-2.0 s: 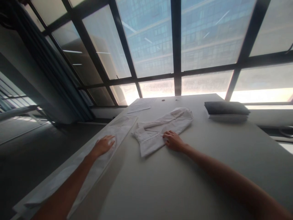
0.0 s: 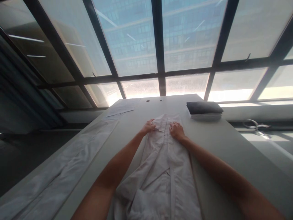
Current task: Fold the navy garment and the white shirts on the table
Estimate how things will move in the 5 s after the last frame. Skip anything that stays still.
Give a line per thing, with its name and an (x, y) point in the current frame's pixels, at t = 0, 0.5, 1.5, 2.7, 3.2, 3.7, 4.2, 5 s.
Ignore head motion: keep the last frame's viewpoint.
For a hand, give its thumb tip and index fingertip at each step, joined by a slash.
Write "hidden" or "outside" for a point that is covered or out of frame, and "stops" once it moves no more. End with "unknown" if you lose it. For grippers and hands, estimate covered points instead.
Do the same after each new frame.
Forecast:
white long-sleeved shirt: (163, 156) (163, 156) (165, 153) (160, 140) (158, 132) (158, 131) (155, 131) (153, 131)
left hand: (156, 125)/(155, 120) (163, 134)/(166, 126) (161, 139)/(162, 133) (152, 150)/(154, 142) (151, 139)/(152, 132) (145, 134)/(148, 131) (135, 133)/(136, 133) (148, 139)/(149, 133)
right hand: (171, 127)/(170, 125) (170, 128)/(169, 127) (168, 124)/(168, 120) (164, 144)/(165, 134) (164, 134)/(164, 127) (165, 134)/(163, 129) (165, 134)/(164, 129) (157, 138)/(158, 133)

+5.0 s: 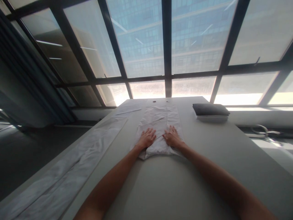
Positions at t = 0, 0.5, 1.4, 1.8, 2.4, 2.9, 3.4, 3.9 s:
white long-sleeved shirt: (159, 128) (163, 129) (164, 129) (164, 135) (165, 140) stops
left hand: (155, 136)/(156, 131) (155, 135)/(156, 131) (154, 136)/(156, 130) (151, 144)/(153, 137) (157, 136)/(157, 131) stops
right hand: (163, 135)/(165, 131) (178, 122)/(180, 121) (176, 131)/(176, 126) (176, 140)/(176, 132) (173, 125)/(174, 120) (181, 119)/(182, 117) (178, 119)/(179, 113) (178, 121)/(178, 119)

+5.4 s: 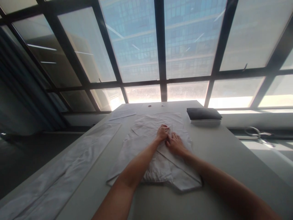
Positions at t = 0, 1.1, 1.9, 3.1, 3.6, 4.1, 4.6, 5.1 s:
left hand: (168, 130)/(169, 128) (80, 132)/(80, 133) (147, 131)/(146, 129) (168, 148)/(175, 149) (157, 136)/(162, 136) (163, 140)/(166, 141) stops
right hand: (167, 141)/(168, 133) (167, 140)/(167, 135) (168, 141)/(168, 136) (168, 135)/(168, 128) (194, 128)/(196, 127) (253, 124)/(254, 123) (181, 149)/(182, 140) (207, 144)/(205, 138)

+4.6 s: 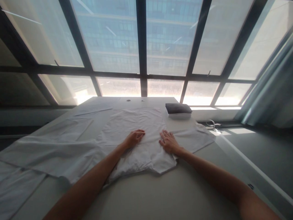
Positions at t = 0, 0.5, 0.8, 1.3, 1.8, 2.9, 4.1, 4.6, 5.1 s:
white long-sleeved shirt: (139, 136) (137, 138) (136, 140) (135, 140) (134, 143) (137, 144) (136, 140) stops
left hand: (143, 135)/(146, 135) (144, 137)/(146, 135) (144, 137)/(146, 136) (144, 141)/(147, 138) (137, 161)/(145, 155) (134, 184)/(144, 170) (140, 147)/(144, 137) (138, 148)/(143, 138) (140, 145)/(143, 138)
right hand: (159, 141)/(160, 133) (180, 135)/(179, 130) (178, 135)/(177, 130) (143, 158)/(140, 150) (142, 176)/(138, 176) (156, 182)/(145, 171) (138, 146)/(139, 137) (138, 147)/(139, 138) (142, 147)/(145, 137)

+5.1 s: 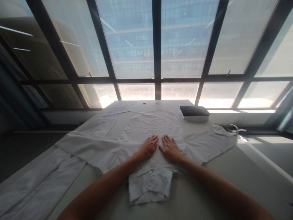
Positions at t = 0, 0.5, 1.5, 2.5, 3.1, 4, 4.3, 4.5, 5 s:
left hand: (157, 144)/(159, 138) (157, 144)/(160, 139) (157, 144)/(160, 138) (158, 144)/(160, 138) (157, 145)/(160, 139) (145, 147)/(145, 139) (154, 157)/(156, 146) stops
right hand: (159, 146)/(162, 137) (188, 137)/(189, 130) (200, 141)/(199, 134) (185, 142)/(184, 134) (191, 140)/(190, 134) (185, 138)/(184, 132) (152, 158)/(151, 145) (159, 152)/(158, 141) (175, 140)/(174, 134)

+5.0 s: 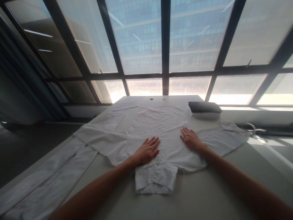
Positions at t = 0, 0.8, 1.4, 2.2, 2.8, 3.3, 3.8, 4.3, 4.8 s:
left hand: (159, 151)/(161, 141) (146, 138)/(146, 132) (160, 157)/(167, 149) (172, 198)/(183, 186) (156, 152)/(162, 144) (158, 164)/(164, 152) (159, 134)/(161, 129) stops
right hand: (181, 136)/(181, 130) (172, 145)/(170, 137) (173, 144)/(170, 136) (173, 144)/(170, 136) (173, 144)/(170, 137) (175, 150)/(171, 142) (159, 137)/(158, 129) (181, 124)/(182, 119) (158, 130)/(158, 126)

